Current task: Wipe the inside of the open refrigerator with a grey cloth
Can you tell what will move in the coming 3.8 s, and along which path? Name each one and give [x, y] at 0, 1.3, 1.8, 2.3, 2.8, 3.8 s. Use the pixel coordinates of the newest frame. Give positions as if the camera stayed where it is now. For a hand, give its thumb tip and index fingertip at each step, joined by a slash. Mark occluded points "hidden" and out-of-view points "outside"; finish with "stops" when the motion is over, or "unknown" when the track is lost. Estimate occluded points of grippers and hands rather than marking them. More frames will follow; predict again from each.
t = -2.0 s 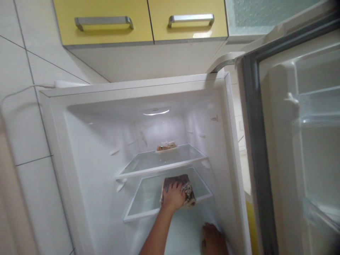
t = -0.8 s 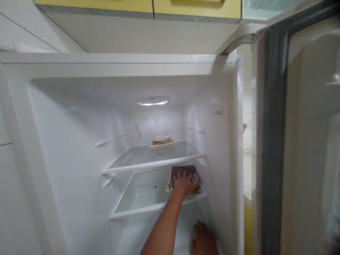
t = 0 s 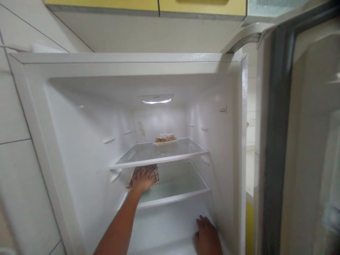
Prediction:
grey leopard-patterned cloth: [144, 176] [162, 195] [144, 196] [192, 184] [186, 170] [157, 176]
left hand: [154, 176]/[151, 170] [173, 201]/[171, 188] [160, 198]/[158, 188] [208, 185]/[200, 178] [198, 169]/[193, 165] [170, 175]/[166, 170]

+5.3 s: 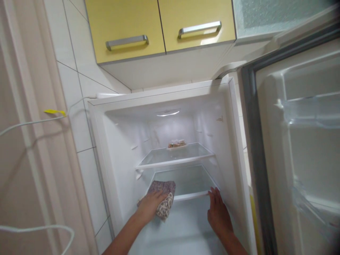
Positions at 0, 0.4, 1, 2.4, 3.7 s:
grey leopard-patterned cloth: [160, 197] [162, 199] [159, 203] [165, 188] [158, 191]
left hand: [156, 210]/[168, 195] [162, 203]/[167, 198] [161, 219]/[167, 198] [167, 185]/[167, 183] [154, 190]/[157, 188]
right hand: [216, 209]/[209, 194] [218, 209]/[209, 194] [211, 214]/[208, 199] [207, 198]/[206, 189] [179, 208]/[176, 198]

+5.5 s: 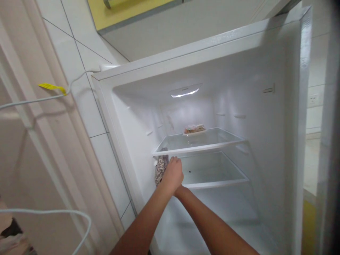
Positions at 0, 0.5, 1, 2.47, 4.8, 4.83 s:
grey leopard-patterned cloth: hidden [158, 171] [156, 174] [164, 156] hidden hidden

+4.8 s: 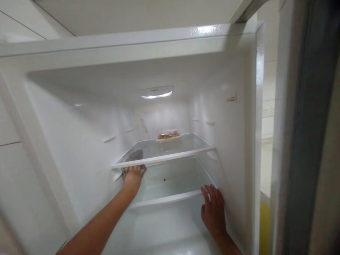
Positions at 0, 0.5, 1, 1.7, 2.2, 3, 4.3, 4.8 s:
grey leopard-patterned cloth: hidden [114, 195] [123, 186] [143, 160] [152, 150] [149, 153] hidden hidden

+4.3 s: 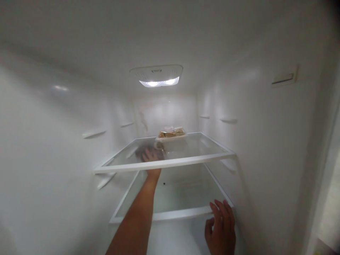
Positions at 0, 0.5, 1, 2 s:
grey leopard-patterned cloth: hidden hidden [205, 165] [232, 188]
right hand: [214, 218]/[210, 206] [214, 218]/[210, 205] [215, 221]/[209, 205] outside/[214, 233]

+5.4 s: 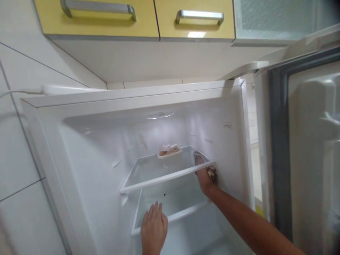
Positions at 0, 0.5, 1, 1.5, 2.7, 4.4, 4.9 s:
grey leopard-patterned cloth: [205, 169] [206, 172] [208, 176] [230, 189] [197, 160] hidden hidden
left hand: [160, 216]/[162, 205] [161, 217]/[161, 205] [161, 215]/[162, 205] [161, 214]/[161, 204] [161, 217]/[163, 205] [138, 183]/[147, 183] [138, 182]/[146, 188]

